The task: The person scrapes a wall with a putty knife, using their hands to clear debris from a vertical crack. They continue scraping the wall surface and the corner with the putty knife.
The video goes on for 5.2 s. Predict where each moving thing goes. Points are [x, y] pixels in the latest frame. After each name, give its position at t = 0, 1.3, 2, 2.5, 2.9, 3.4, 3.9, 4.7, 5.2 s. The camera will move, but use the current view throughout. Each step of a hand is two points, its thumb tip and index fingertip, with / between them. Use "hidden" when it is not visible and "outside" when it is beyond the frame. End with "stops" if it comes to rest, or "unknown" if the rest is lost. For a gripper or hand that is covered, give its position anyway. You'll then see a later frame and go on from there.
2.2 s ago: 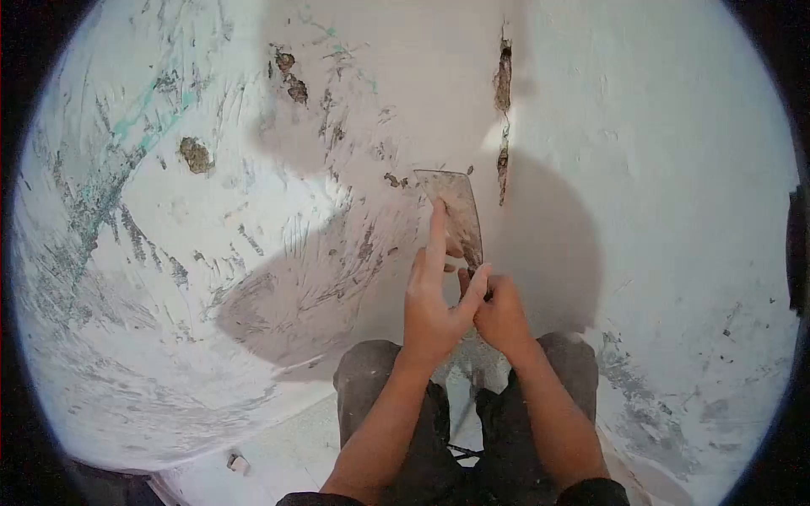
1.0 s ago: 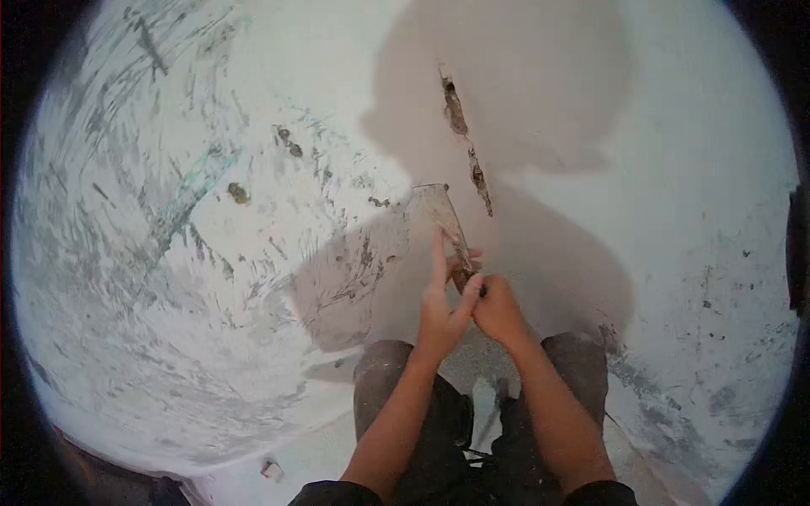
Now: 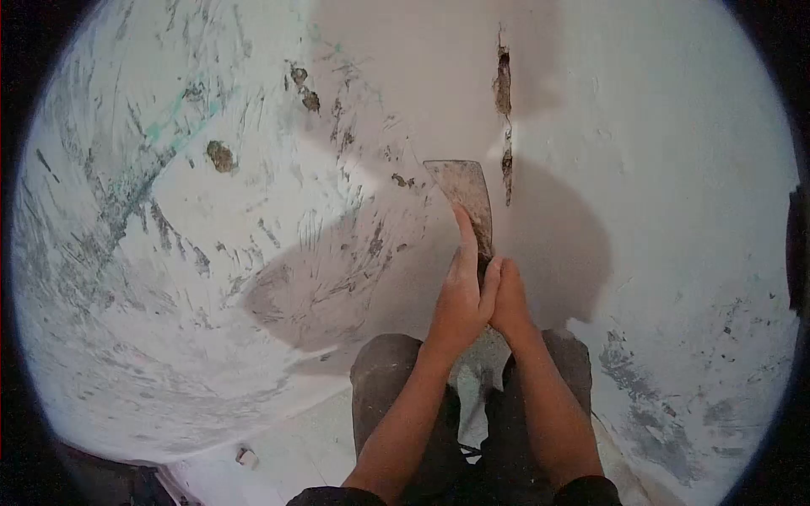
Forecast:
metal putty knife with black handle: [475, 220] [452, 213] [447, 159] [468, 216] [429, 226] [418, 203] [424, 202] [478, 215] [519, 197]
left hand: [497, 259]/[450, 209] [482, 257]/[434, 205] [476, 216]/[424, 150] [507, 255]/[496, 215] [448, 244]/[450, 229] [423, 222]/[442, 214] [431, 223]/[451, 219] [435, 243]/[445, 228] [442, 250]/[412, 205]
right hand: [473, 268]/[481, 273] [454, 273]/[457, 273] [433, 237]/[437, 229] [485, 266]/[487, 253] [457, 285]/[467, 256] [453, 263]/[463, 231] [461, 268]/[470, 238] [494, 275]/[510, 242] [522, 260]/[542, 220]

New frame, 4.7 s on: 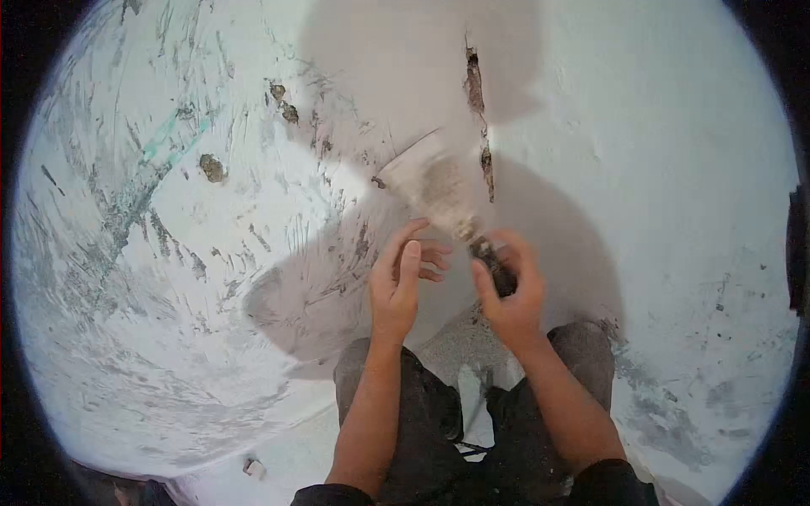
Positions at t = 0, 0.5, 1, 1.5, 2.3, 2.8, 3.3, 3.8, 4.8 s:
metal putty knife with black handle: [456, 211] [495, 191] [526, 227] [504, 265] [468, 340] [462, 336] [459, 331] [462, 331] [468, 314]
left hand: [414, 240]/[425, 226] [422, 246]/[393, 205] [430, 260]/[406, 209] [441, 291]/[429, 246] [475, 336]/[467, 327] [474, 339]/[461, 328] [480, 340]/[467, 327] [476, 340]/[466, 330] [473, 324]/[469, 314]
right hand: [475, 268]/[489, 235] [502, 252]/[519, 212] [528, 288]/[553, 249] [522, 307]/[535, 271] [471, 366]/[477, 358] [456, 368]/[469, 351] [458, 366]/[466, 355] [456, 363]/[471, 345] [456, 358]/[481, 326]

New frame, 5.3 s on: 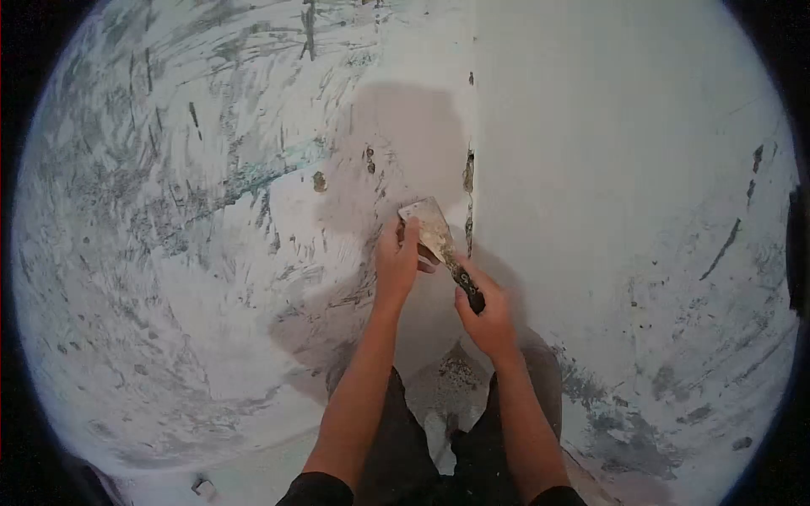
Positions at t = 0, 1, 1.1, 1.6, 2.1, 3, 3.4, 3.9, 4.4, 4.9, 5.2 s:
metal putty knife with black handle: [444, 250] [421, 246] [421, 246] [419, 249] [427, 238] [426, 248] [425, 247] [426, 243] [428, 240] [470, 236] [435, 241]
left hand: [418, 221]/[423, 225] [406, 222]/[410, 236] [406, 220]/[412, 236] [407, 218]/[407, 235] [418, 221]/[420, 236] [412, 232]/[417, 243] [411, 231]/[417, 246] [412, 229]/[420, 247] [415, 231]/[426, 250] [400, 234]/[408, 241] [424, 248]/[427, 246]
right hand: [461, 290]/[468, 255] [435, 289]/[435, 261] [434, 290]/[435, 262] [426, 291]/[431, 261] [434, 275]/[440, 246] [437, 287]/[441, 258] [440, 285]/[443, 260] [441, 283]/[445, 254] [439, 278]/[449, 252] [469, 277]/[483, 252] [436, 280]/[453, 250]

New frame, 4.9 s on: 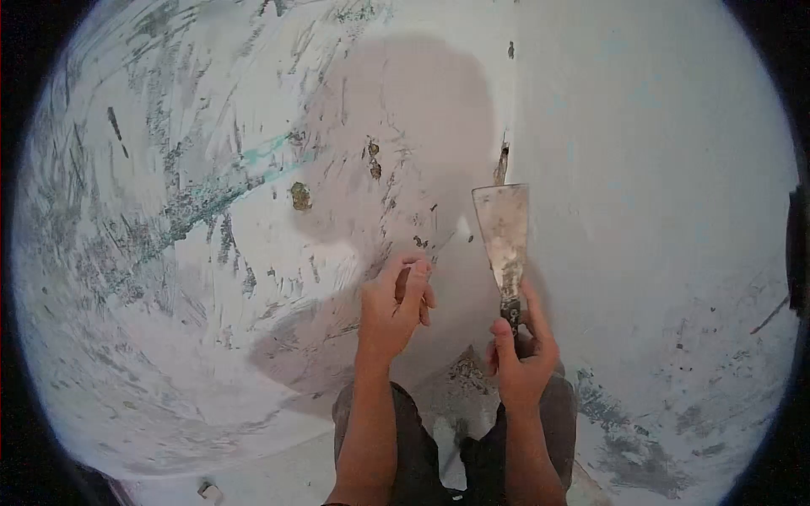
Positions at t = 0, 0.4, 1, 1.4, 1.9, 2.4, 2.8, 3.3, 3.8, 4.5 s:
metal putty knife with black handle: [508, 263] [463, 272] [450, 270] [446, 268] [447, 269] [449, 271] [440, 267] [456, 233] [459, 285] [441, 259]
left hand: [416, 262]/[427, 266] [448, 279]/[450, 271] [426, 276]/[433, 274] [415, 267]/[428, 262] [406, 266]/[420, 267] [394, 260]/[411, 261] [400, 263]/[414, 261] [357, 267]/[376, 264] [351, 269]/[367, 263] [327, 276]/[348, 272]
right hand: [505, 318]/[522, 283] [466, 328]/[485, 282] [459, 320]/[473, 283] [460, 317]/[445, 318] [461, 315]/[451, 316] [466, 315]/[455, 316] [448, 310]/[438, 310] [464, 277]/[453, 280] [463, 330]/[454, 334] [458, 303]/[446, 310]

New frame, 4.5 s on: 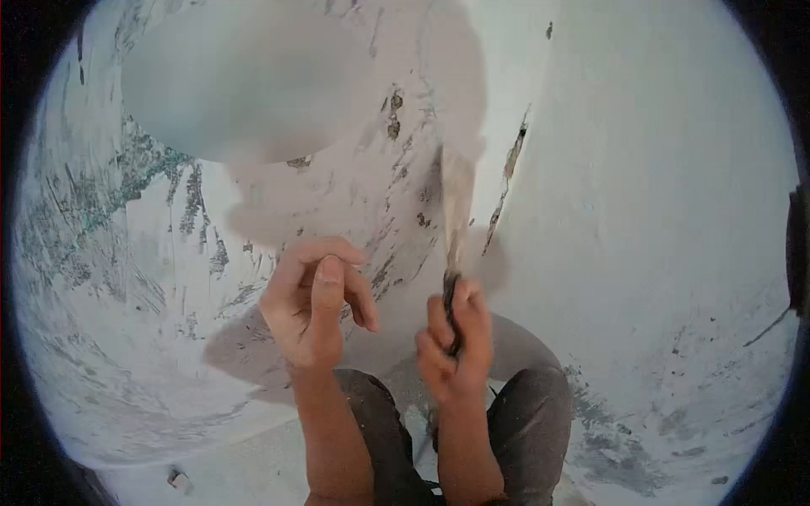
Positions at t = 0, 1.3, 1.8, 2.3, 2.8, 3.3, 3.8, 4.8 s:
metal putty knife with black handle: [454, 243] [518, 183] [490, 250] [458, 271] [477, 244] [487, 240] [481, 238] [458, 348]
left hand: [326, 256]/[351, 251] [327, 257]/[349, 251] [333, 260]/[356, 254] [331, 260]/[353, 256] [329, 256]/[354, 253] [334, 257]/[359, 255] [324, 255]/[351, 254] [414, 295]/[408, 254]
right hand: [470, 294]/[456, 302] [537, 230]/[520, 235] [496, 297]/[485, 300] [469, 319]/[457, 323] [496, 288]/[487, 294] [508, 280]/[499, 287] [503, 283]/[492, 290] [511, 395]/[525, 373]

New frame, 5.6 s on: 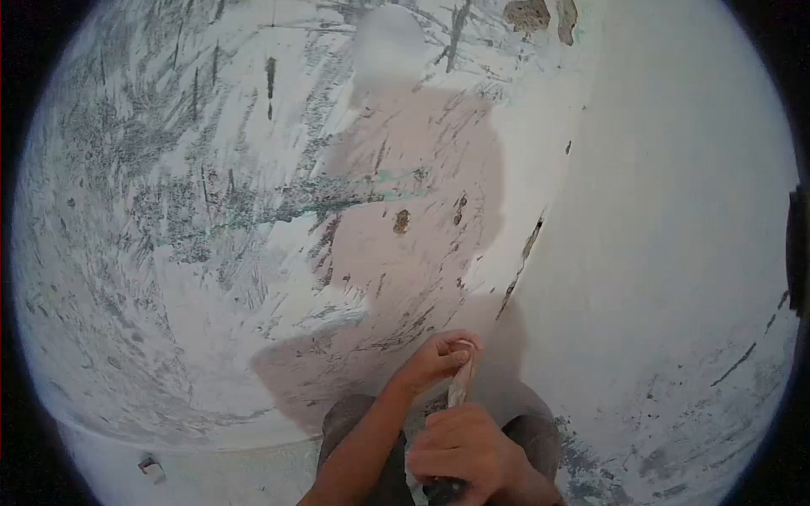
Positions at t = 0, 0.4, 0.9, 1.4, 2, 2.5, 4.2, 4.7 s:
metal putty knife with black handle: [459, 390] [395, 415] [467, 252] [481, 246] [464, 270] [472, 244] [525, 308] [535, 251]
left hand: [466, 354]/[477, 345] [417, 394]/[431, 396] [485, 356]/[490, 356] [496, 357]/[502, 354] [521, 373]/[528, 365] [554, 397]/[563, 386] [479, 347]/[493, 336] unknown
right hand: outside/[438, 478] [366, 386]/[389, 371] [404, 385]/[428, 349] [431, 403]/[454, 361] [411, 414]/[441, 391] [412, 361]/[442, 345] [435, 395]/[476, 387] [439, 336]/[485, 353]

